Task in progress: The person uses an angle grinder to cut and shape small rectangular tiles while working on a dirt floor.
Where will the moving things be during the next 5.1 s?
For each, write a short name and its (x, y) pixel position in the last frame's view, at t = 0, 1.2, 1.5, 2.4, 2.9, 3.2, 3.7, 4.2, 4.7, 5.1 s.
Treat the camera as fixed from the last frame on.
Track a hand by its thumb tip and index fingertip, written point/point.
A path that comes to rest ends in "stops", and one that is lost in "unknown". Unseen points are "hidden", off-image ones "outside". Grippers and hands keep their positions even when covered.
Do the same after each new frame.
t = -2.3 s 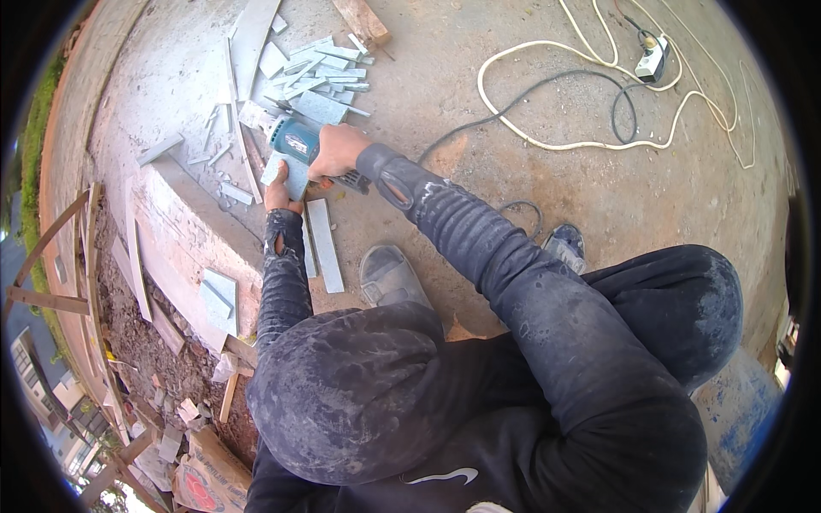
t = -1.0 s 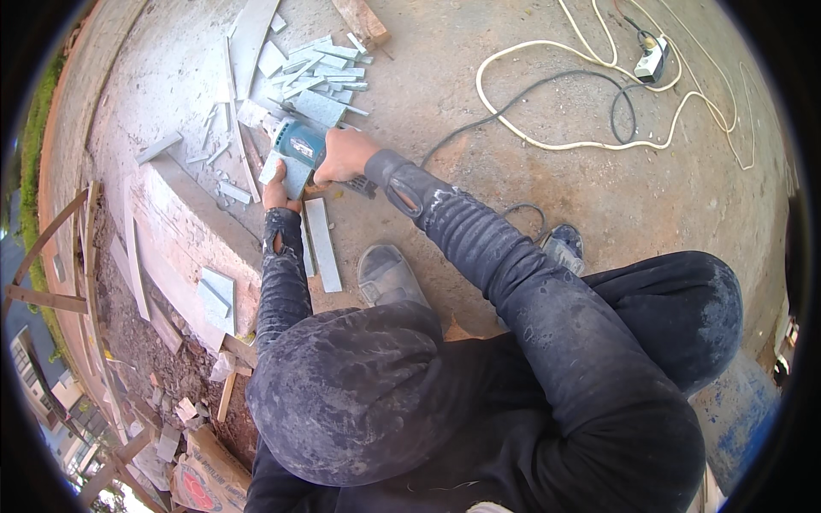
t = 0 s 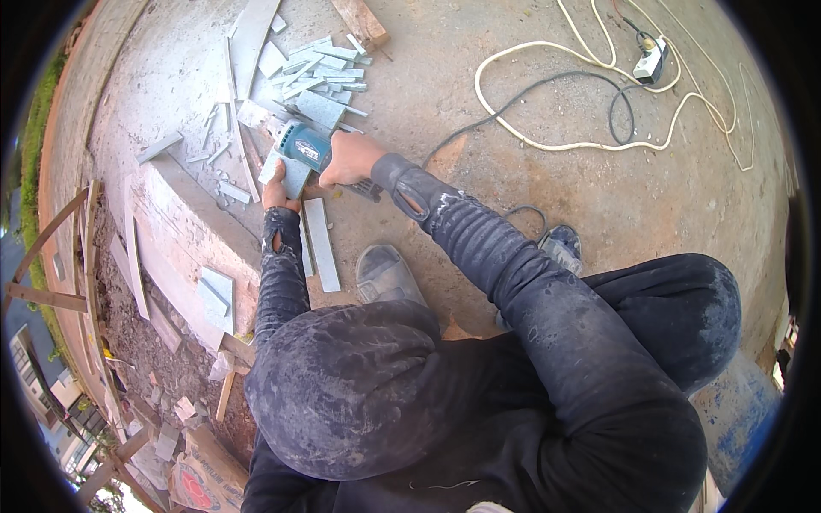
teal angle grinder: (314, 151) (323, 155) (325, 155) (332, 159) (333, 159) (335, 160) (338, 161) (338, 163) (320, 153) (308, 148)
right hand: (333, 183)/(345, 159) (338, 187)/(352, 162) (342, 188)/(355, 164) (349, 192)/(360, 163) (350, 194)/(360, 164) (353, 195)/(363, 164) (354, 196)/(365, 166) (353, 197)/(364, 168) (338, 186)/(349, 162) (330, 179)/(340, 168)

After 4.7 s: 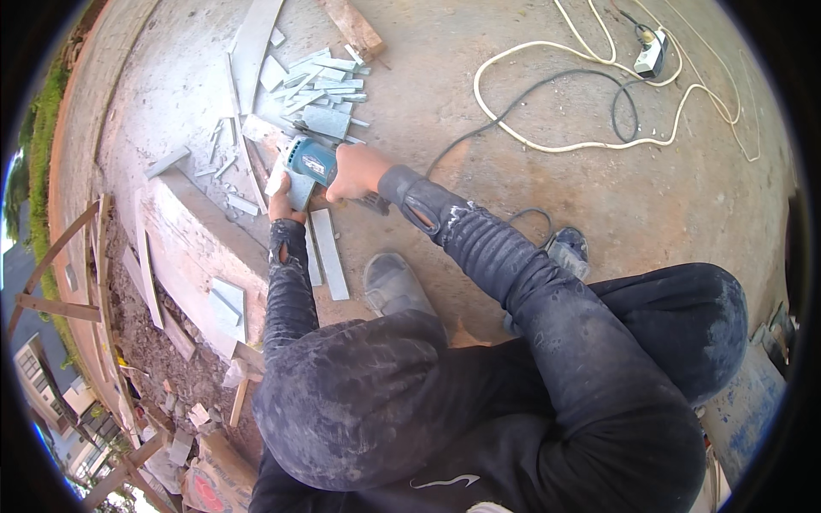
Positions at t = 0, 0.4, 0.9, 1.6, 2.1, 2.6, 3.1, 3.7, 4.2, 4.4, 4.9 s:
teal angle grinder: (322, 165) (310, 160) (298, 153) (310, 161) (326, 167) (332, 172) (350, 168) (387, 99) (414, 76) (444, 41) (441, 30)
pale blue rectangular tile: (293, 181) (291, 182) (290, 184) (291, 182) (290, 181) (289, 177) (292, 169) (296, 169) (296, 169) (300, 158) (298, 162)
left hand: (283, 171)/(288, 169) (282, 173)/(287, 168) (283, 173)/(288, 169) (282, 172)/(287, 169) (282, 170)/(288, 168) (280, 170)/(285, 169) (282, 177)/(286, 181) (432, 181)/(426, 177) (407, 181)/(382, 163) (337, 170)/(290, 153) (325, 165)/(273, 148)
right hand: (340, 197)/(351, 173) (333, 190)/(342, 179) (318, 185)/(328, 170) (332, 192)/(341, 176) (342, 199)/(354, 174) (351, 205)/(362, 181) (369, 200)/(380, 176) (382, 132)/(392, 119) (407, 105)/(417, 102) (432, 69)/(453, 64) (432, 57)/(464, 35)

